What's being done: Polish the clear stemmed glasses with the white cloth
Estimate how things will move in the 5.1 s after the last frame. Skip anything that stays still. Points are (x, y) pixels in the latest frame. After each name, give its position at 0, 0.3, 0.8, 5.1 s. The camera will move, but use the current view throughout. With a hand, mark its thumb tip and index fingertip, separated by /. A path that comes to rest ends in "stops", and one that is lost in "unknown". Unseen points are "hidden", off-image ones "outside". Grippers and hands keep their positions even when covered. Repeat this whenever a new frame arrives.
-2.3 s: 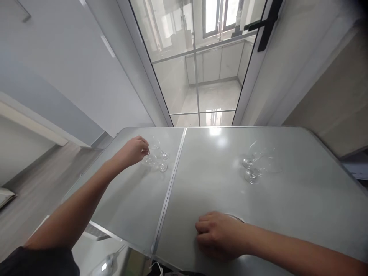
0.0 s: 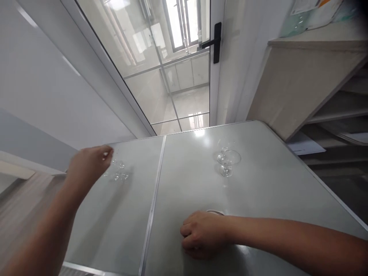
clear stemmed glass: (229, 162) (229, 162) (232, 164) (95, 212)
clear stemmed glass: (223, 152) (223, 152) (226, 169) (103, 189)
right hand: (190, 252)/(197, 248) (190, 254)/(193, 250) (198, 251)/(199, 250) (244, 238)/(236, 218)

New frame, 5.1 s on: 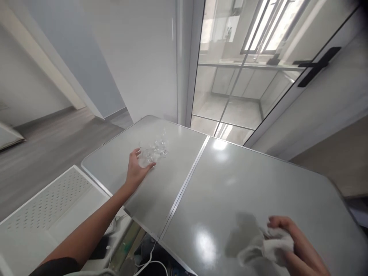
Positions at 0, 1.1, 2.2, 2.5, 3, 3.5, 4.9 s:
white cloth: (269, 247) (226, 188) (229, 183) (225, 191) (227, 195) (242, 185) (242, 184)
clear stemmed glass: (146, 158) (213, 164) (217, 171) (216, 173) (217, 172) (216, 174) (221, 172)
left hand: (153, 162)/(140, 149) (214, 168)/(213, 156) (215, 177)/(219, 163) stops
right hand: (274, 244)/(268, 228) (244, 178)/(240, 175) (240, 183)/(240, 176) (231, 192)/(229, 183) (234, 189)/(234, 181) (245, 184)/(246, 175) (259, 186)/(254, 184)

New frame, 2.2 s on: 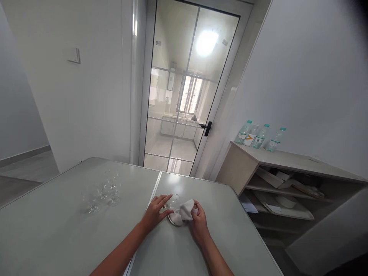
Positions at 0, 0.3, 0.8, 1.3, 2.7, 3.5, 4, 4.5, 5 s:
white cloth: (183, 212) (181, 222) (183, 225) (191, 210) (193, 211) (181, 208) (181, 214) (185, 209) (187, 208)
clear stemmed glass: (172, 204) (172, 207) (172, 205) (172, 207) (175, 204) (176, 206) (177, 211) (176, 211) (177, 208)
left hand: (172, 210)/(173, 196) (172, 211)/(174, 197) (173, 212)/(174, 197) (173, 212)/(174, 198) (172, 210)/(174, 197) (171, 214)/(176, 204) (173, 217)/(177, 205) (171, 213)/(170, 209) (172, 211)/(174, 205)
right hand: (189, 209)/(189, 202) (185, 220)/(183, 213) (187, 216)/(186, 209) (193, 208)/(193, 201) (203, 207)/(200, 207) (185, 212)/(184, 209) (182, 213)/(182, 201) (185, 213)/(181, 206) (192, 207)/(191, 197)

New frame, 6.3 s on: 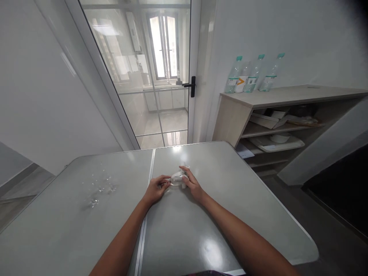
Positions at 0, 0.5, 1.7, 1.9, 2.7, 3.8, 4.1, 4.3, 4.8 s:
white cloth: (180, 178) (181, 176) (181, 177) (181, 177) (180, 179) (180, 177) (181, 175) (180, 175) (188, 171)
right hand: (184, 176)/(180, 168) (187, 173)/(186, 171) (187, 174)/(184, 168) (186, 176)/(183, 172) (184, 174)/(182, 175) (185, 174)/(183, 168) (186, 175)/(184, 172) (186, 174)/(184, 170) (194, 168)/(196, 167)

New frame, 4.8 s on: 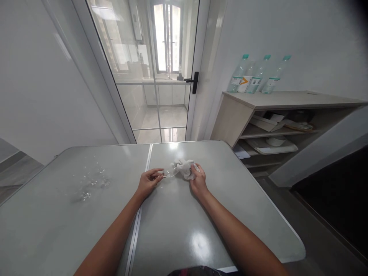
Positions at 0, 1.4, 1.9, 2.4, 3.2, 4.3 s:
white cloth: (185, 169) (176, 176) (175, 176) (173, 176) (174, 170) (176, 172)
clear stemmed glass: (170, 172) (173, 179) (173, 179) (168, 173) (172, 178) (169, 171)
left hand: (163, 177)/(163, 171) (167, 182)/(163, 178) (165, 180)/(158, 177) (161, 173)/(152, 174) (169, 185)/(160, 187) (164, 175)/(157, 182)
right hand: (191, 165)/(193, 164) (184, 169)/(178, 168) (184, 168)/(178, 169) (173, 180)/(173, 186) (172, 180)/(172, 183) (170, 183)/(167, 186)

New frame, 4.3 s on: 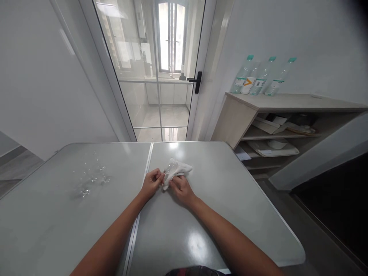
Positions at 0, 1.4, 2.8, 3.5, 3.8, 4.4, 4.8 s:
white cloth: (177, 171) (176, 178) (168, 176) (169, 182) (167, 182) (163, 194) (165, 195)
clear stemmed glass: (170, 170) (174, 183) (169, 173) (166, 175) (164, 174) stops
left hand: (165, 174)/(157, 181) (170, 186)/(159, 189) (171, 181)/(170, 173) (164, 179)/(165, 167) (161, 176)/(162, 165) (160, 180)/(165, 168) (160, 179)/(164, 168)
right hand: (170, 182)/(168, 185) (180, 171)/(179, 174) (171, 180)/(168, 173) (169, 180)/(168, 182) (168, 183)/(166, 180) (165, 189)/(165, 186) (170, 182)/(165, 184)

